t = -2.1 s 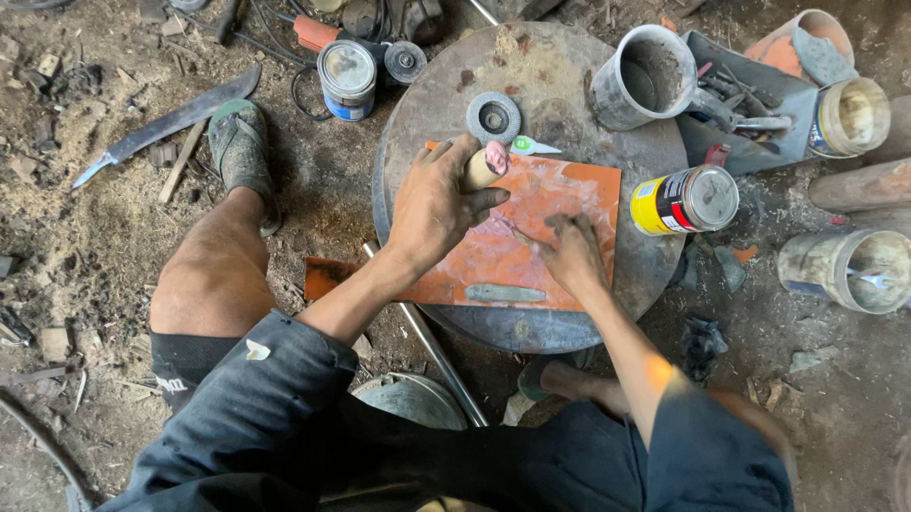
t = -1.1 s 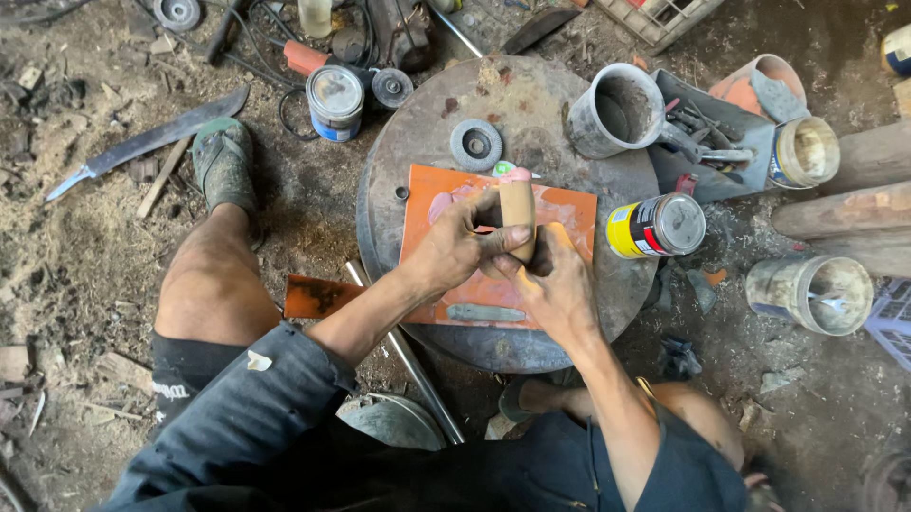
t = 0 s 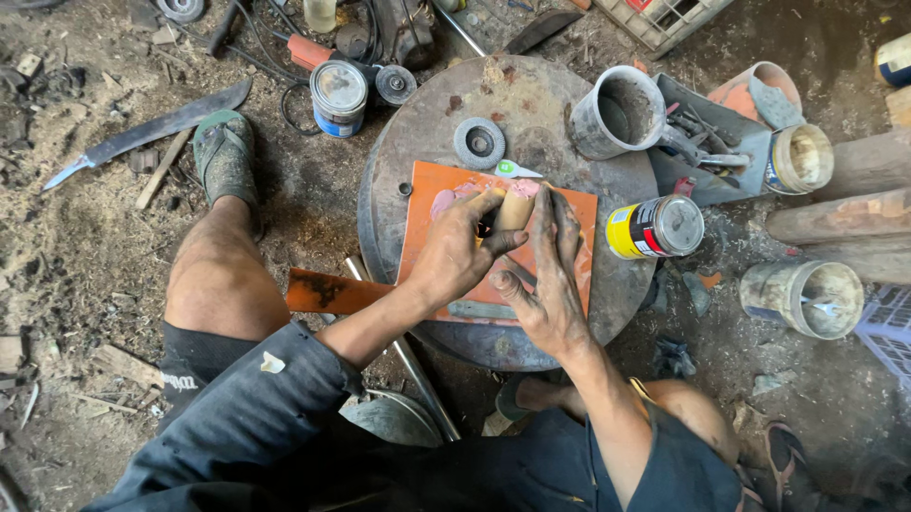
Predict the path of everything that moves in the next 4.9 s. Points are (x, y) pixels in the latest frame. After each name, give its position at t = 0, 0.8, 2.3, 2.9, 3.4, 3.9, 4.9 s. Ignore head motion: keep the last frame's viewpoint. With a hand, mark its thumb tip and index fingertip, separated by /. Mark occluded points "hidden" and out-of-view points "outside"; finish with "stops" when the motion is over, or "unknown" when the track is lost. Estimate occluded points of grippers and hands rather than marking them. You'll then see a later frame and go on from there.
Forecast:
curved wooden handle: (514, 210) (492, 194) (532, 211) (581, 221) (641, 262) (563, 238) (561, 216)
machete blade: (154, 128) (154, 128) (154, 128) (154, 128) (154, 128) (154, 128) (177, 130)
small metal ferrule ring: (404, 188) (404, 188) (404, 188) (404, 188) (404, 188) (391, 158) (467, 196)
left hand: (526, 239)/(512, 210) (500, 216)/(486, 187) (416, 207)/(424, 180) (354, 163)/(363, 148) (245, 123)/(246, 118) (440, 210)/(448, 208) (185, 143)/(180, 128)
right hand: (493, 275)/(545, 192) (497, 260)/(508, 209) (503, 237)/(514, 210) (556, 240)/(571, 208) (609, 262)/(618, 249) (529, 241)/(542, 222) (533, 229)/(532, 215)

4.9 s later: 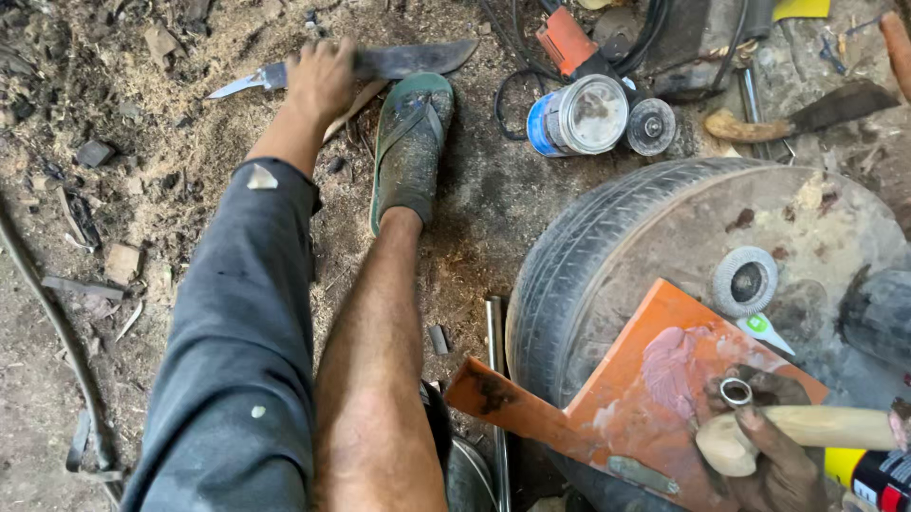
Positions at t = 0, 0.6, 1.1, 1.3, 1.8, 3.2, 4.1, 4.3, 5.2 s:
curved wooden handle: (804, 428) (871, 479) outside outside outside outside outside outside outside
machete blade: (356, 64) outside hidden hidden outside outside outside outside hidden
small metal ferrule ring: (735, 391) outside outside outside outside outside outside outside outside
left hand: (350, 70)/(350, 46) outside outside outside outside (835, 373)/outside outside outside outside
right hand: (749, 413)/(755, 391) (807, 461)/(828, 430) outside outside outside outside outside outside outside

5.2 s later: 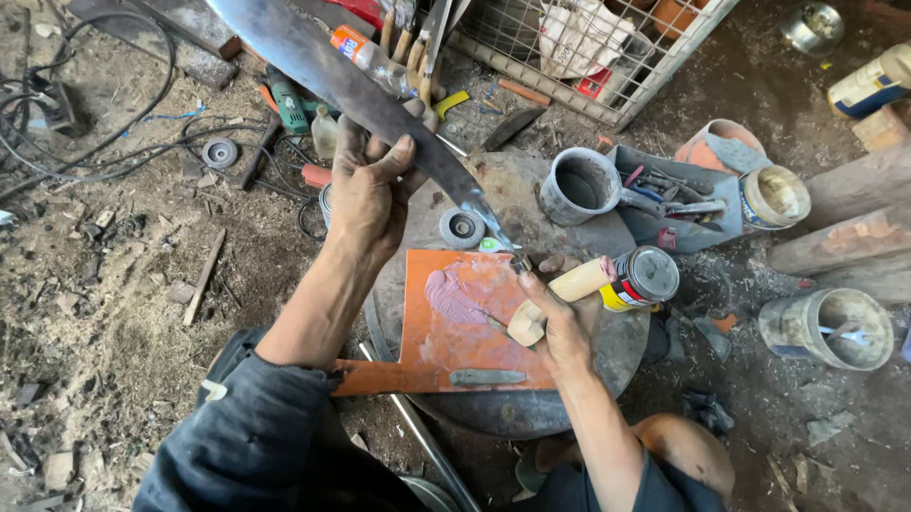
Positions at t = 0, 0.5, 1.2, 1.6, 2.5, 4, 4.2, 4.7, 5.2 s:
curved wooden handle: (564, 292) (561, 285) (547, 297) (559, 295) (551, 305) (540, 302) stops
machete blade: (356, 100) (377, 117) (414, 133) (405, 146) (346, 122) (378, 128) (376, 125) (366, 128) (361, 125)
small metal ferrule ring: (520, 265) (517, 261) (503, 277) (512, 274) (488, 217) (507, 249) (507, 250) (516, 255) (516, 260)
left hand: (407, 143)/(382, 95) (450, 170)/(449, 149) (479, 212)/(479, 206) (470, 204)/(474, 204) (427, 158)/(427, 147) (452, 177)/(454, 163) (455, 177)/(456, 165) (447, 175)/(447, 164) (446, 173)/(446, 162)
right hand: (524, 279)/(546, 267) (524, 277)/(544, 264) (506, 292)/(527, 276) (533, 288)/(538, 263) (533, 316)/(541, 284) (523, 313)/(534, 279) (521, 313)/(534, 279) (527, 313)/(539, 275) (525, 312)/(530, 281)

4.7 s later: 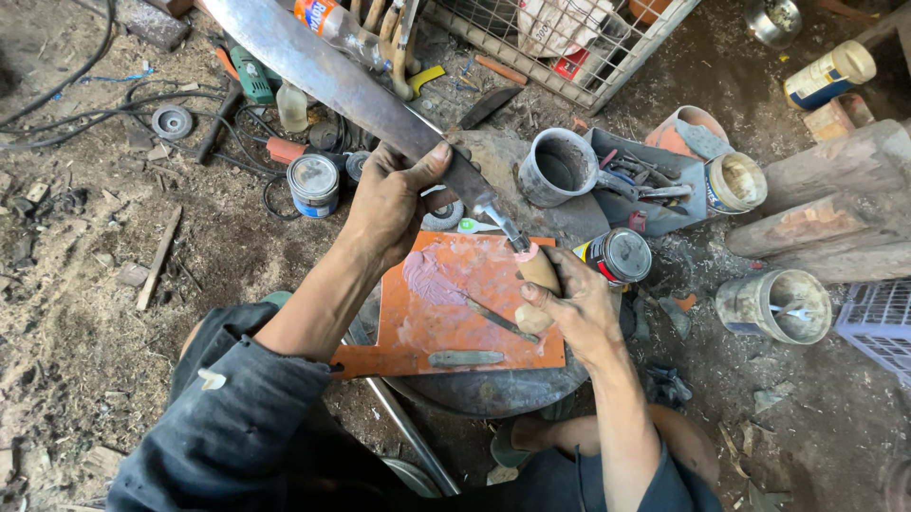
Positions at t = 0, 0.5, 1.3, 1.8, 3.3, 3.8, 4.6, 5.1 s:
curved wooden handle: (538, 282) (535, 284) (523, 300) (516, 309) (502, 295) (505, 294) (508, 297) (498, 297)
machete blade: (359, 97) (354, 92) (389, 90) (396, 97) (428, 106) (434, 108) (445, 107) (478, 103)
small metal ferrule ring: (512, 233) (513, 238) (511, 251) (510, 259) (502, 257) (507, 256) (514, 264) (506, 264)
left hand: (443, 149)/(442, 139) (443, 147)/(442, 136) (464, 157)/(465, 153) (465, 165)/(462, 160) (486, 190)/(484, 180) (494, 199)/(494, 190) (503, 205)/(502, 200) (500, 198)/(512, 167)
right hand: (520, 293)/(531, 255) (519, 291)/(523, 261) (509, 302)/(510, 249) (505, 310)/(503, 262) (485, 301)/(498, 249) (488, 300)/(499, 249) (476, 303)/(480, 289) (465, 300)/(479, 294)

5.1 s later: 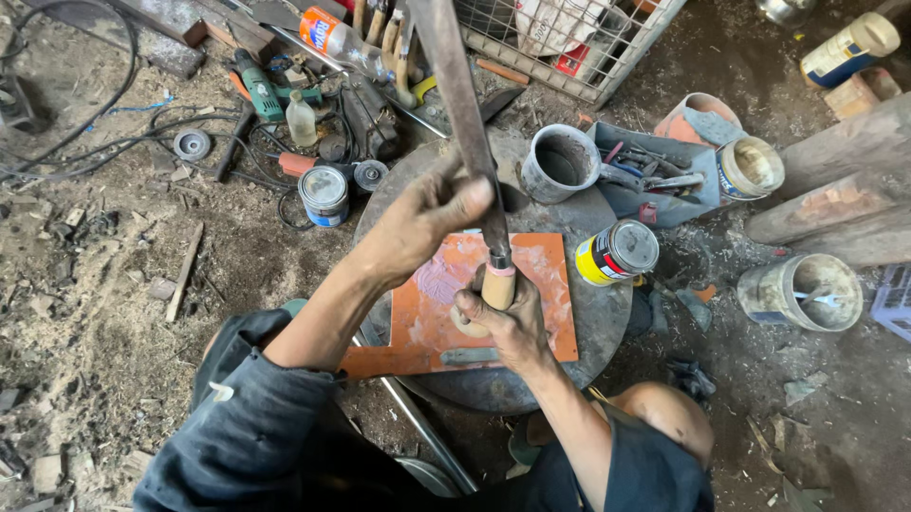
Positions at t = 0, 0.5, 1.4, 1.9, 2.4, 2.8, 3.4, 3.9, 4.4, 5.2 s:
curved wooden handle: (495, 293) (488, 274) (388, 258) (373, 274) (368, 277) (365, 274) (364, 275) (367, 273) (369, 276) (364, 287)
machete blade: (460, 100) (485, 110) (392, 120) (357, 138) (349, 143) (350, 144) (352, 145) (351, 146) (346, 150) (344, 154)
small metal ferrule ring: (500, 260) (497, 243) (387, 243) (371, 257) (366, 257) (369, 258) (369, 258) (372, 256) stops
left hand: (487, 194)/(500, 162) (498, 213)/(511, 179) (412, 205)/(398, 165) (386, 223)/(364, 174) (382, 222)/(358, 173) (383, 222)/(358, 173) (387, 221)/(359, 175) (385, 220)/(356, 176) (383, 218)/(346, 167) (371, 206)/(368, 198)
right hand: (462, 297)/(477, 291) (455, 278)/(465, 270) (361, 265)/(373, 258) (346, 284)/(365, 264) (349, 282)/(387, 253) (350, 272)/(383, 255) (357, 258)/(379, 254) (361, 265)/(386, 245) (360, 278)/(373, 252) (382, 279)/(386, 251)

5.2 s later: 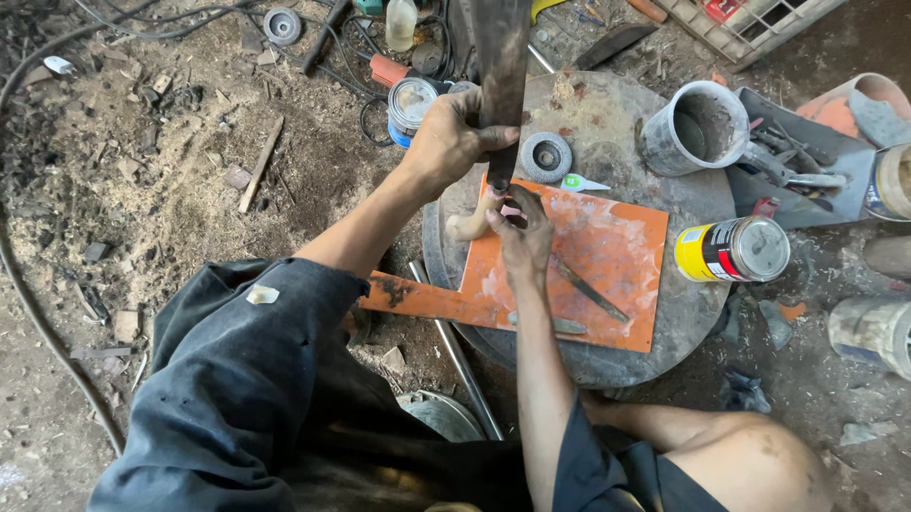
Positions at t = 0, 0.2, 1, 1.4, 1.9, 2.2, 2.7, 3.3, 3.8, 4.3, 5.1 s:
machete blade: (503, 64) (509, 60) (528, 60) (516, 66) (532, 71) (528, 72) (525, 75) (523, 77) (527, 77) (528, 78) (534, 79)
left hand: (515, 134)/(513, 124) (511, 141)/(505, 134) (510, 138)/(511, 131) (505, 135)/(515, 121) (513, 140)/(509, 137) (511, 139)/(505, 138) (512, 140)/(507, 138) (513, 137)/(506, 138) stops
right hand: (488, 216)/(499, 187) (489, 215)/(502, 188) (478, 220)/(485, 196) (562, 232)/(560, 210) (477, 220)/(516, 173) (472, 227)/(515, 176) (468, 227)/(515, 174) (464, 229)/(515, 175) (465, 231)/(504, 180) (488, 229)/(499, 186) (476, 226)/(473, 191)

